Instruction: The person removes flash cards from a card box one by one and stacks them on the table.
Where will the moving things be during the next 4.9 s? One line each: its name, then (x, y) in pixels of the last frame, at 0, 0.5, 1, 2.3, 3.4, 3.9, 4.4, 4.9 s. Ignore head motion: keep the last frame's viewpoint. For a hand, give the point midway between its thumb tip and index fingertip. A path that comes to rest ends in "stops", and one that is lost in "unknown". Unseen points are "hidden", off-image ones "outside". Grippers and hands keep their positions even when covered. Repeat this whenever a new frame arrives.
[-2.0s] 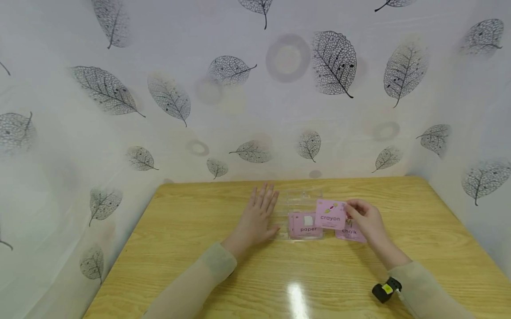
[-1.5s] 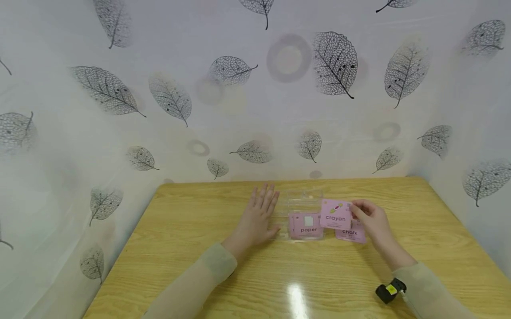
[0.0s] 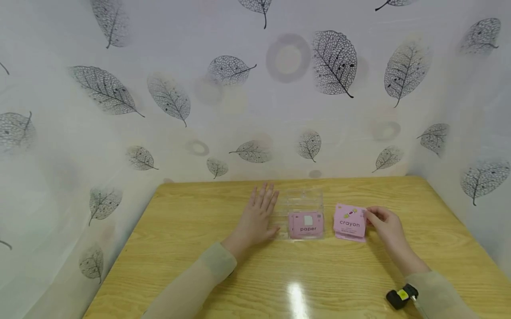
pink crayon flash card: (350, 220) (352, 224) (348, 224) (348, 225) (346, 232) stops
right hand: (365, 212) (366, 215) (364, 215) (364, 214) (365, 212) (363, 211) (359, 210) (353, 210)

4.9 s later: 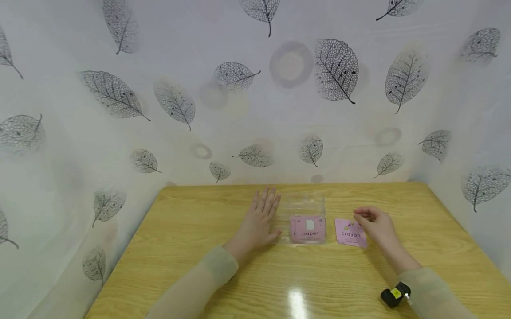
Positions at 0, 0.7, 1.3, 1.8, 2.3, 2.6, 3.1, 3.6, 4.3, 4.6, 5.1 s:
right hand: (355, 215) (345, 214) (337, 214) (332, 215) (328, 217) (326, 218) stops

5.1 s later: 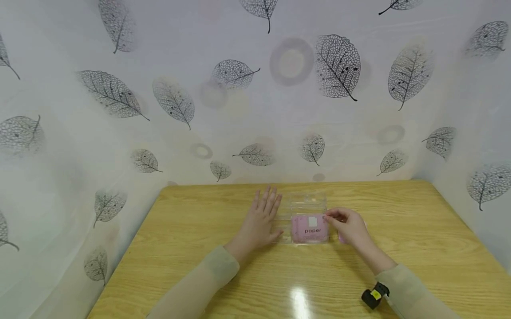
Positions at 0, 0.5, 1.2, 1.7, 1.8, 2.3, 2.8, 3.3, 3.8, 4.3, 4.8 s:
pink paper flash card: (312, 227) (313, 225) (314, 222) (315, 220) (315, 220) (318, 220) (321, 220) (326, 221) (331, 221) (336, 221) (342, 222)
right hand: (325, 218) (325, 216) (328, 213) (329, 212) (330, 212) (333, 212) (335, 212) (339, 213) (345, 213) (351, 213) (357, 215)

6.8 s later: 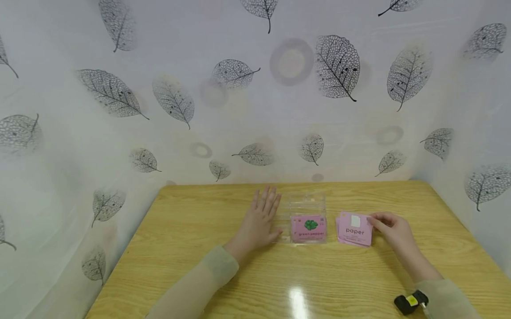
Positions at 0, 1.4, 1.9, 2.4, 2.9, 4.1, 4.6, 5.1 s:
pink paper flash card: (355, 228) (352, 233) (348, 236) stops
right hand: (370, 219) (369, 219) (369, 218) (368, 218) (368, 219) (356, 213) (349, 214) (343, 215)

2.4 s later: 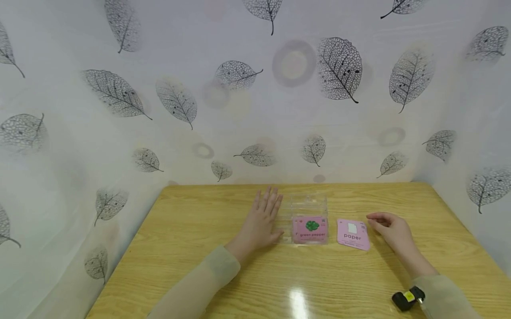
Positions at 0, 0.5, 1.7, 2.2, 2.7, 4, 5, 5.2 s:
right hand: (369, 219) (369, 220) (358, 215) (350, 215) (344, 216) (333, 219) (327, 220) (326, 221)

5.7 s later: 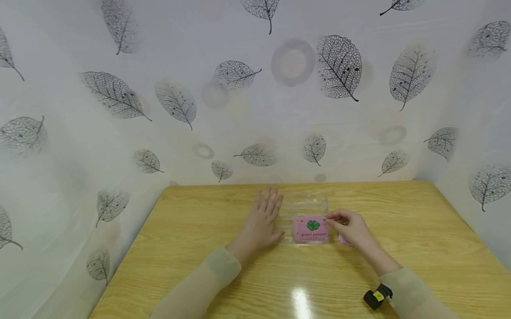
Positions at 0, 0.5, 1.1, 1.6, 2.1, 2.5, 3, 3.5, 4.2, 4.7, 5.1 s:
pink green pepper flash card: (312, 229) (312, 229) (313, 229) (314, 228) (314, 226) (315, 225) (315, 223) (316, 220) (319, 218) (323, 218) (326, 219)
right hand: (326, 221) (325, 221) (326, 221) (327, 220) (328, 219) (329, 217) (329, 215) (329, 213) (333, 210) (337, 211) (339, 211)

